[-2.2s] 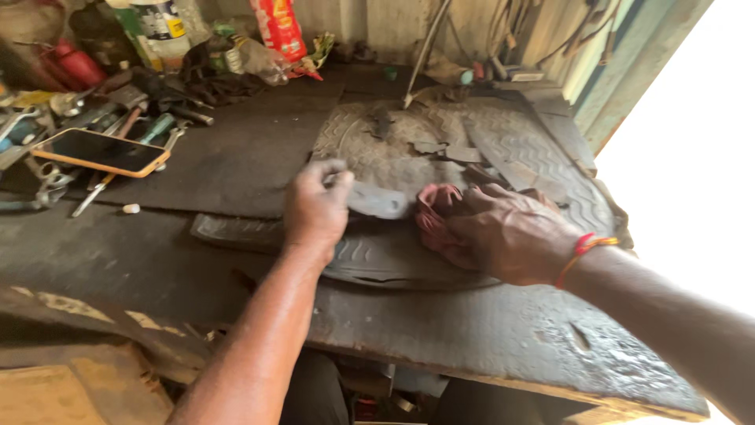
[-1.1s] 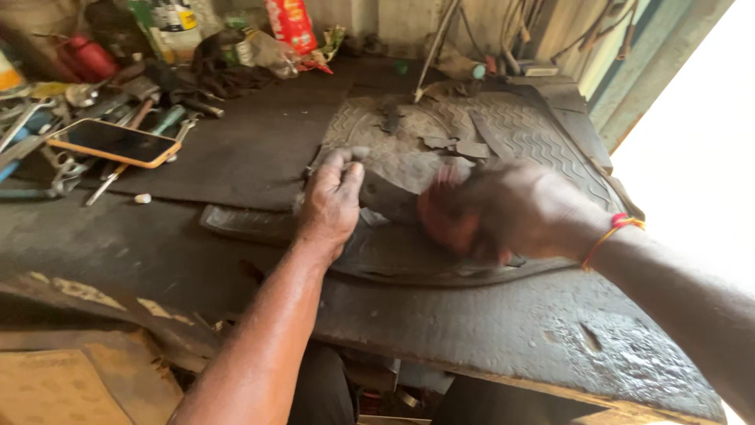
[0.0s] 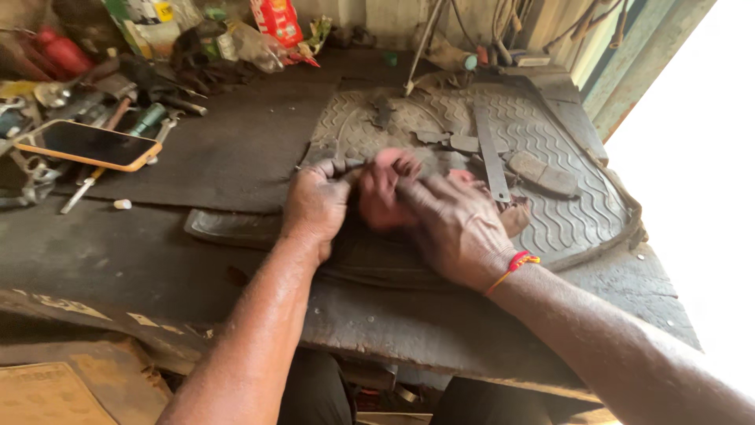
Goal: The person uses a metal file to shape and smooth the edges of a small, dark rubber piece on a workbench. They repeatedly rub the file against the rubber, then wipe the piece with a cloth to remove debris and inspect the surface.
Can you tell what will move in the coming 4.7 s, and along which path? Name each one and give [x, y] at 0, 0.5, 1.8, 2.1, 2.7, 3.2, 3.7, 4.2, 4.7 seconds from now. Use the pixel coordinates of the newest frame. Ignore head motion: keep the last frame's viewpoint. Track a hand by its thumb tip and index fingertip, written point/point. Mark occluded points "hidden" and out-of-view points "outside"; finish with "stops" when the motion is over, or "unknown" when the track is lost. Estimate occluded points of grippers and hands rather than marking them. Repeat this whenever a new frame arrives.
red cloth rag: [389, 191] [452, 186] [367, 159] [416, 183] [451, 141] [391, 180] [374, 166] [457, 171] [415, 181]
dark grey brake pad: [352, 172] [386, 196] hidden [366, 171] [313, 159] stops
dark grey brake pad: [357, 215] [357, 215] [357, 215] [360, 206] [365, 187] [367, 188] [385, 195] [404, 203] [379, 193]
left hand: [365, 168]/[369, 168] [360, 177]/[354, 164] [356, 157]/[355, 148] [358, 156]/[351, 149] [375, 169]/[372, 165] [395, 207]/[387, 162] [396, 201]/[382, 172] [403, 223]/[400, 195] [398, 204]/[392, 195]
right hand: [414, 222]/[398, 179] [475, 203]/[453, 179] [378, 182]/[378, 159] [427, 211]/[428, 193] [478, 158]/[477, 131] [429, 213]/[412, 197] [398, 219]/[385, 195] [469, 182]/[458, 170] [446, 219]/[425, 193]

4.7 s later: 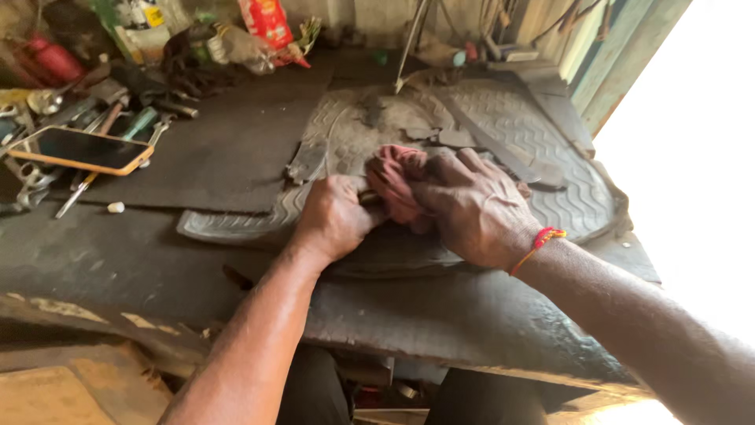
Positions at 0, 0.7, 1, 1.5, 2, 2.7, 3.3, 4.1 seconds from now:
red cloth rag: [403, 184] [501, 199] [512, 194] [490, 197] [502, 196] [506, 194] [507, 193] [505, 182]
dark grey brake pad: [369, 197] [358, 182] [367, 182] [367, 200] [365, 190] [362, 190] [360, 191] [411, 216]
left hand: [389, 207]/[383, 199] [370, 181]/[361, 172] [382, 184]/[381, 174] [381, 203]/[383, 184] [378, 192]/[387, 180] [374, 194]/[381, 191] [341, 174]/[345, 171] [354, 170]/[359, 178]
right hand: [435, 220]/[414, 196] [398, 240]/[392, 177] [417, 223]/[406, 199] [380, 202]/[354, 164] [396, 221]/[371, 165] [400, 207]/[375, 156] [432, 235]/[406, 209] [518, 149]/[502, 139]

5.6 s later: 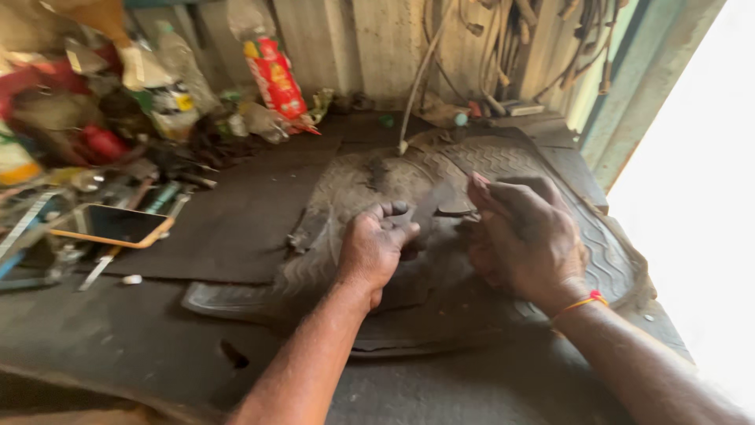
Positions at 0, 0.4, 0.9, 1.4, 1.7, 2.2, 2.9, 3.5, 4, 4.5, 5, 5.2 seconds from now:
red cloth rag: [490, 242] [540, 250] [553, 248] [490, 251] [485, 263] [474, 270] [473, 268] [469, 265] [461, 271] [494, 266] [504, 260] [466, 255]
thin dark notched shim plate: [429, 208] [414, 231] [428, 231] [446, 229] [443, 228] [436, 231] [431, 230] [439, 224] [417, 221] [412, 224] [406, 210] [418, 209]
left hand: [416, 224]/[411, 208] [424, 241]/[436, 224] [421, 243]/[435, 223] [427, 244]/[439, 225] [445, 241]/[448, 233] [448, 245]/[443, 235] [434, 236]/[433, 232] [438, 237]/[422, 230] [420, 220]/[389, 205] [415, 210]/[411, 209] [403, 211]/[402, 188] [413, 225]/[418, 200]
right hand: [486, 214]/[481, 192] [447, 253]/[423, 211] [455, 242]/[433, 210] [480, 209]/[483, 203] [458, 219]/[464, 228] [457, 208]/[462, 247] [452, 231]/[449, 226] [459, 215]/[458, 231] [440, 232]/[449, 229] [436, 253]/[427, 244] [435, 235]/[445, 237] [452, 216]/[464, 209]

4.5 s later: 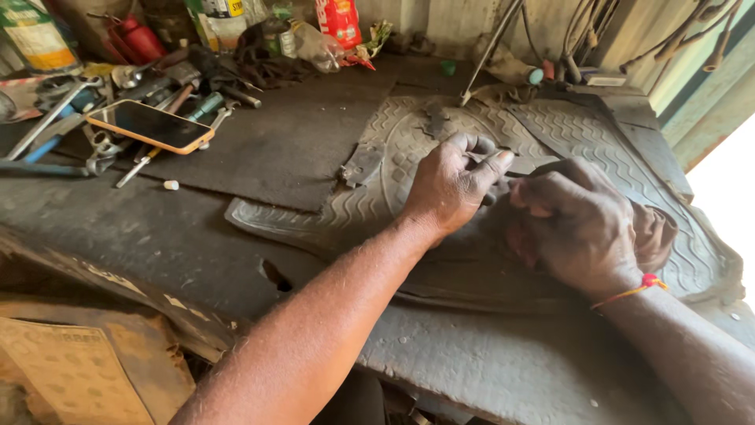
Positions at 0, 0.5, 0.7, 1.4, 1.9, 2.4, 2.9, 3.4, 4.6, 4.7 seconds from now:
red cloth rag: [602, 230] [603, 228] [556, 217] [644, 228] [642, 226] [641, 224] [645, 234] [640, 232] [647, 237] [646, 238]
thin dark notched shim plate: [495, 175] [490, 160] [504, 160] [496, 186] [494, 191] [484, 208] [494, 209] stops
left hand: [506, 159]/[495, 160] [488, 159]/[489, 135] [496, 177]/[504, 152] [509, 189]/[534, 180] [509, 187]/[522, 190] [497, 179]/[502, 190] [509, 180]/[505, 189] [505, 170]/[526, 177] [507, 174]/[519, 188] [509, 172]/[520, 190]
right hand: [528, 208]/[524, 195] [528, 188]/[533, 194] [552, 171]/[563, 167] [523, 210]/[517, 191] [520, 224]/[509, 202] [508, 248]/[495, 215] [528, 212]/[516, 194] [512, 217]/[517, 191] [528, 217]/[513, 193] [526, 218]/[511, 193]

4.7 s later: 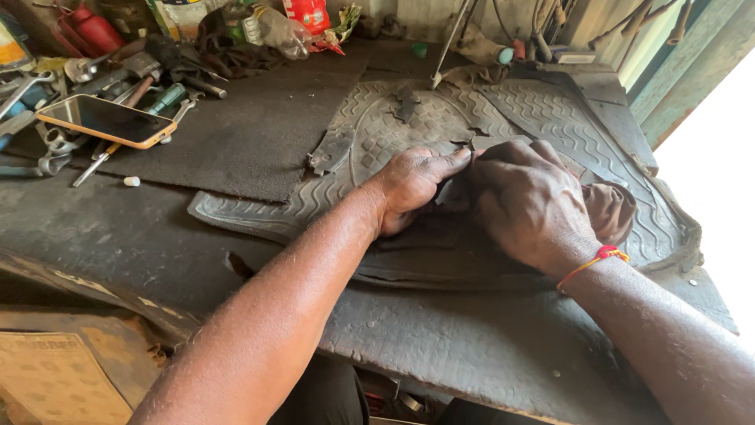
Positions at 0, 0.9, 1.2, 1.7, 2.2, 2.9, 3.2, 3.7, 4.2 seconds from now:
red cloth rag: [599, 210] [604, 207] [539, 217] [592, 206] [590, 205] [593, 205] [547, 204] [556, 223] [552, 196]
thin dark notched shim plate: [455, 187] [456, 187] [461, 187] [464, 153] [457, 158] [459, 160] [462, 168] [471, 178] [477, 167]
left hand: [469, 153]/[482, 170] [466, 157]/[478, 163] [463, 159]/[469, 170] [452, 149]/[449, 166] [446, 145]/[445, 165] [446, 151]/[445, 158] [451, 147]/[453, 148] [477, 174]/[478, 168] [457, 175]/[463, 156]
right hand: [486, 198]/[471, 173] [493, 192]/[475, 171] [524, 165]/[500, 150] [465, 205]/[450, 183] [469, 229]/[452, 213] [468, 221]/[454, 204] [554, 156]/[534, 154] [484, 193]/[492, 186] [554, 142]/[539, 128]

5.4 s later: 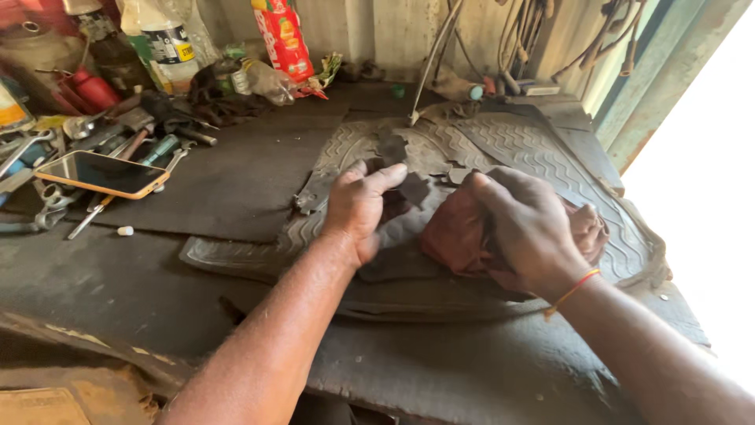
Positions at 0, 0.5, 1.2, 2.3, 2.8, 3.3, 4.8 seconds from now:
thin dark notched shim plate: [403, 175] [410, 175] [423, 166] [422, 172] [417, 177] [417, 177] [419, 190]
left hand: [399, 169]/[398, 164] [421, 186]/[427, 172] [430, 180]/[438, 184] [425, 178]/[432, 193] [424, 181]/[438, 191] [425, 185]/[436, 197] [440, 190]/[443, 206]
right hand: [475, 184]/[465, 196] [452, 206]/[458, 190] [438, 211]/[442, 214] [437, 211]/[443, 234] [444, 189]/[435, 231] [444, 207]/[435, 228] [459, 189]/[452, 189]

